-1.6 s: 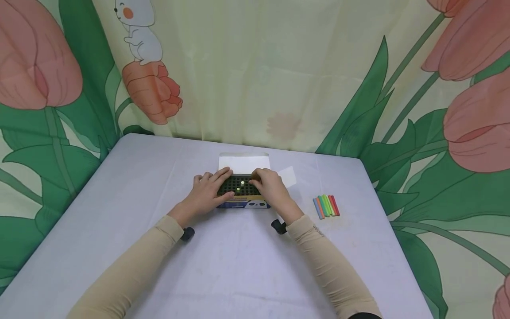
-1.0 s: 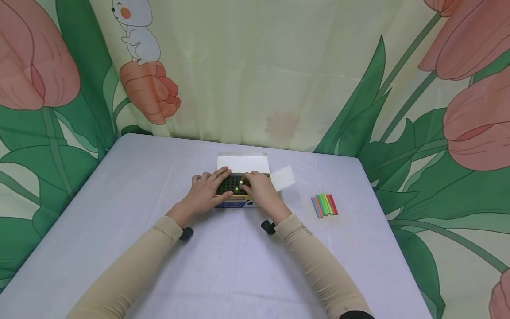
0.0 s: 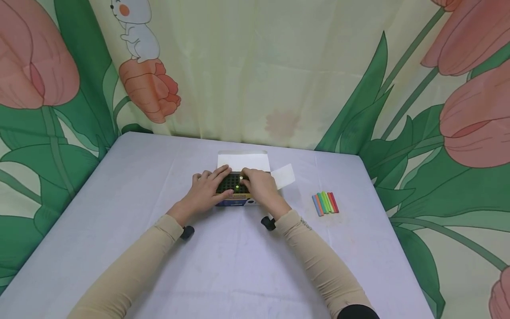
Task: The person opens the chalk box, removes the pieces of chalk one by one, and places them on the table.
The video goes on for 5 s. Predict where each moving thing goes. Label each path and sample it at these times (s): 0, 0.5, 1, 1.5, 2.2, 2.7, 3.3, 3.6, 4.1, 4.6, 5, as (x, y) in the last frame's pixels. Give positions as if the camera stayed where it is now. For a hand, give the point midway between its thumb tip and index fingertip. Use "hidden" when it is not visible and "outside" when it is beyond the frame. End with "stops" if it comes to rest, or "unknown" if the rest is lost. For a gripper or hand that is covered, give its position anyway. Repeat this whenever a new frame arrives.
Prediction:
white chalk stick: (241, 179) (241, 177) (242, 176) (245, 173) (265, 164) (286, 167) (306, 180) (310, 194) (311, 204) stops
right hand: (242, 180) (242, 175) (244, 170) (250, 165) (265, 152) (288, 157) (307, 171) (311, 187) (312, 196) stops

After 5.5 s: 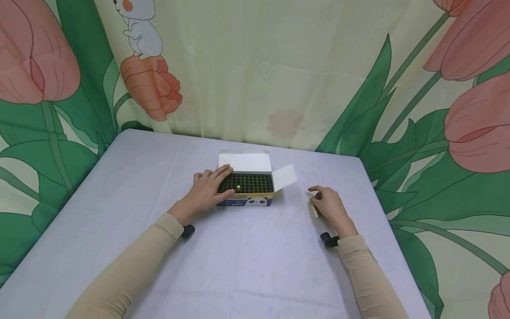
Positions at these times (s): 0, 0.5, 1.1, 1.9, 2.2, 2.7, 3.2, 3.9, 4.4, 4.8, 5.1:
right hand: (313, 194) (313, 167) (293, 151) (244, 176) (241, 185) (239, 189) (239, 186) (239, 184) (240, 179) (244, 174) (248, 169)

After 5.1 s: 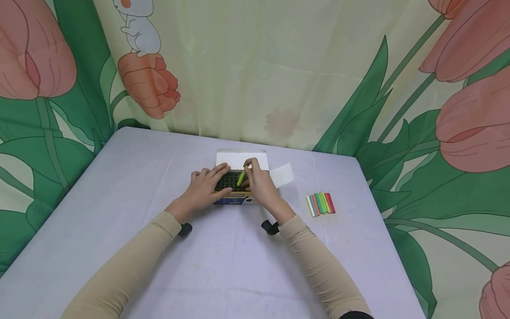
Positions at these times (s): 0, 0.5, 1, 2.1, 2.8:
lime green chalk stick: (241, 177) (255, 178) (280, 177) (302, 200) (307, 207)
right hand: (246, 168) (255, 165) (282, 163) (302, 186) (307, 197)

